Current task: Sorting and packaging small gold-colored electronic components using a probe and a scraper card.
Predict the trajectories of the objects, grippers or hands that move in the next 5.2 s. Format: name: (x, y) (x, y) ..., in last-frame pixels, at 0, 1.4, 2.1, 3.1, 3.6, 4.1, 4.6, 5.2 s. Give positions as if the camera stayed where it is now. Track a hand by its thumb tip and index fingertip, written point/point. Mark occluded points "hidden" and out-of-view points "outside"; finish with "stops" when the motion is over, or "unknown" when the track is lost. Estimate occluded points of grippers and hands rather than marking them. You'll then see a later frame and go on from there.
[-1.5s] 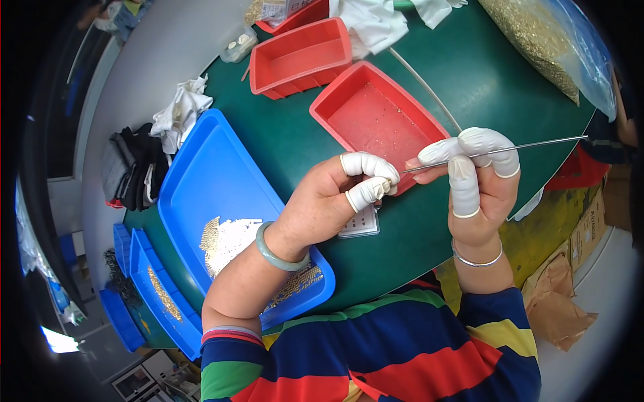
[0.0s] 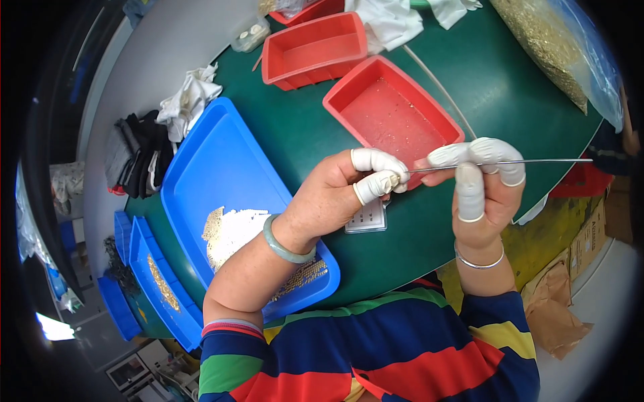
thin metal probe rod: (498, 163) (361, 255) (326, 211) (450, 70) (437, 60) (342, 146) stops
large blue rounded tray: (233, 196) (257, 236) (273, 236) (275, 236) (275, 236) (277, 237) (237, 259) (208, 282)
left hand: (392, 181)/(402, 176) (191, 256)/(183, 245) (199, 251)/(196, 243) (197, 251)/(197, 243) (197, 250)/(197, 242) (198, 250)/(197, 242) (202, 250)/(201, 241) (188, 272)/(188, 260)
right hand: (459, 168)/(468, 147) (380, 261)/(372, 242) (333, 202)/(312, 192) (465, 47)/(455, 44) (443, 42)/(436, 43) (377, 165)/(371, 125) (291, 194)/(305, 163) (294, 207)/(295, 174)

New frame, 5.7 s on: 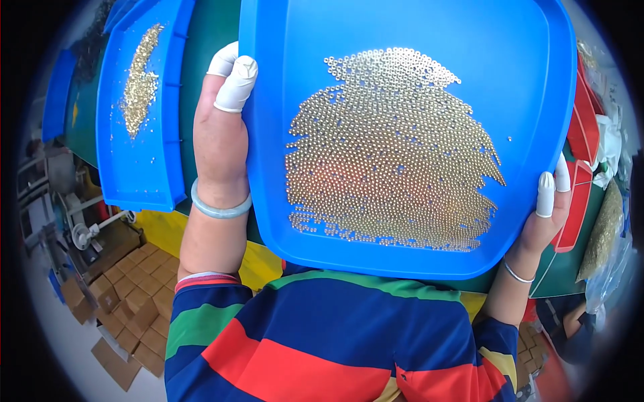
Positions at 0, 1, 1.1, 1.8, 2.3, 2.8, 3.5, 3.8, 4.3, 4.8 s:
large blue rounded tray: (404, 109) (402, 95) (402, 95) (397, 96) (396, 99) (395, 102) (386, 115) (404, 110) (407, 121) (398, 127)
left hand: (242, 59)/(258, 39) (241, 69)/(253, 48) (239, 70)/(253, 49) (235, 65)/(249, 37) (237, 64)/(251, 38) (236, 64)/(254, 42) (238, 65)/(254, 43) (241, 63)/(260, 42) (230, 61)/(251, 37) (214, 66)/(242, 40)
right hand: (547, 175)/(552, 147) (551, 184)/(556, 156) stops

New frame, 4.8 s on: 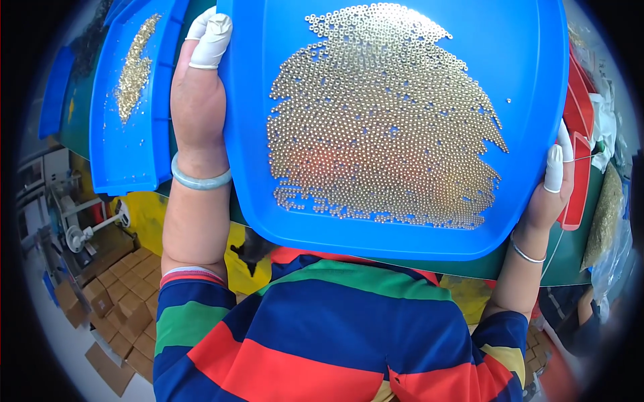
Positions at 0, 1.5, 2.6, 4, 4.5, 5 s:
large blue rounded tray: (390, 82) (379, 101) (410, 81) (438, 85) (441, 81) (441, 75)
left hand: (201, 28)/(231, 8) (202, 33)/(235, 2) (220, 13)/outside (214, 2)/outside (207, 9)/outside (207, 10)/outside

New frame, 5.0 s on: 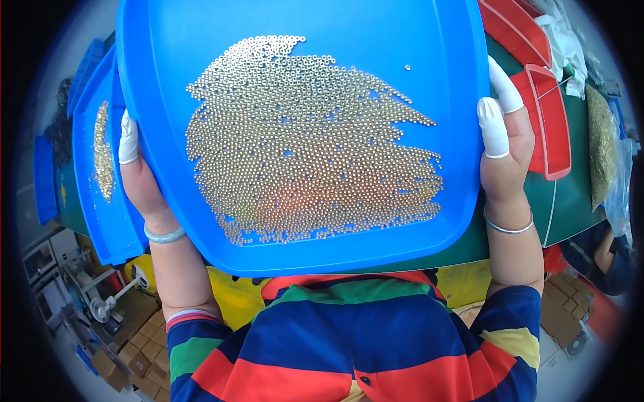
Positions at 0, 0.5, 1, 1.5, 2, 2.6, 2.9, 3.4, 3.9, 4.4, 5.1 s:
large blue rounded tray: (304, 100) (293, 98) (298, 98) (281, 107) (265, 118) (252, 124) (274, 113) (262, 88) (256, 87) (254, 91) (252, 86)
left hand: (126, 123)/(149, 90) (125, 122)/(146, 90) (129, 121)/(149, 88) (123, 131)/(143, 96) (127, 134)/(142, 105) (128, 138)/(142, 109) (137, 129)/(153, 101) (124, 133)/(142, 100) (121, 137)/(140, 103) (122, 140)/(140, 110) (122, 144)/(138, 112)
right hand: (479, 102)/(482, 59) (478, 99)/(482, 56) (484, 104)/(487, 60) (482, 104)/(484, 60) (498, 113)/(494, 71) unknown

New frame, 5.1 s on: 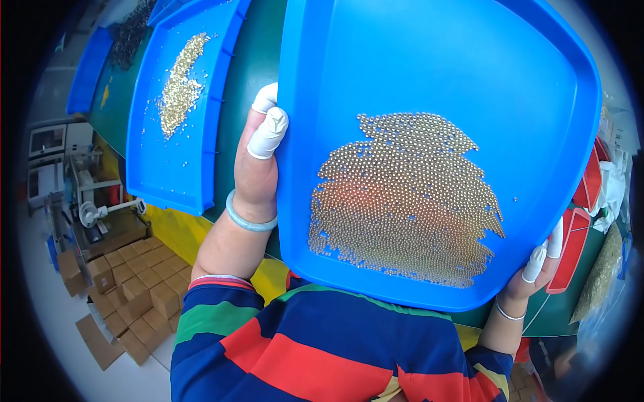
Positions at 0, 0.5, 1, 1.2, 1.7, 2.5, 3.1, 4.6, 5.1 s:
large blue rounded tray: (429, 143) (430, 145) (424, 141) (423, 139) (420, 138) (418, 136) (418, 136) (421, 138) (404, 157)
left hand: (274, 109)/(295, 80) (277, 103)/(300, 78) (269, 102)/(294, 78) (269, 101)/(294, 76) (272, 97)/(296, 67) (266, 97)/(290, 65) (274, 100)/(292, 65) (324, 138)/(317, 69) (265, 214)/(259, 123)
right hand: (547, 248)/(558, 214) (548, 247)/(558, 212) (542, 247)/(555, 211) (542, 247)/(554, 209) (540, 244)/(554, 206) (539, 240)/(555, 204) (536, 241)/(552, 206) (537, 228)/(556, 195) (556, 239)/(564, 205)

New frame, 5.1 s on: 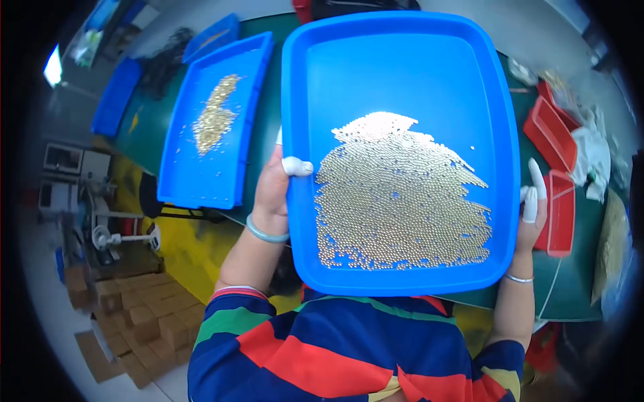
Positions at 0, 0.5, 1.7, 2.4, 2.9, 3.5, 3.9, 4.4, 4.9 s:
large blue rounded tray: (399, 151) (170, 157) (131, 96) (312, 80) (421, 163) (413, 149) (418, 151) stops
empty red plastic bin: (550, 136) (550, 136) (550, 136) (550, 136) (550, 136) (552, 128) (601, 123) hidden hidden
left hand: (306, 169)/(304, 118) (132, 226)/(120, 193) (138, 156)/(110, 140) (171, 140)/(169, 92) (335, 143)/(347, 101) (336, 123)/(333, 96) (337, 110)/(334, 84) (586, 152)/(588, 118) (611, 254)/(610, 232)
right hand: (531, 189)/(532, 164) (528, 208)/(531, 181) (525, 209)/(531, 185) (516, 189)/(525, 162) (595, 254)/(604, 238) (564, 137)/(566, 129) (606, 149)/(605, 149) unknown

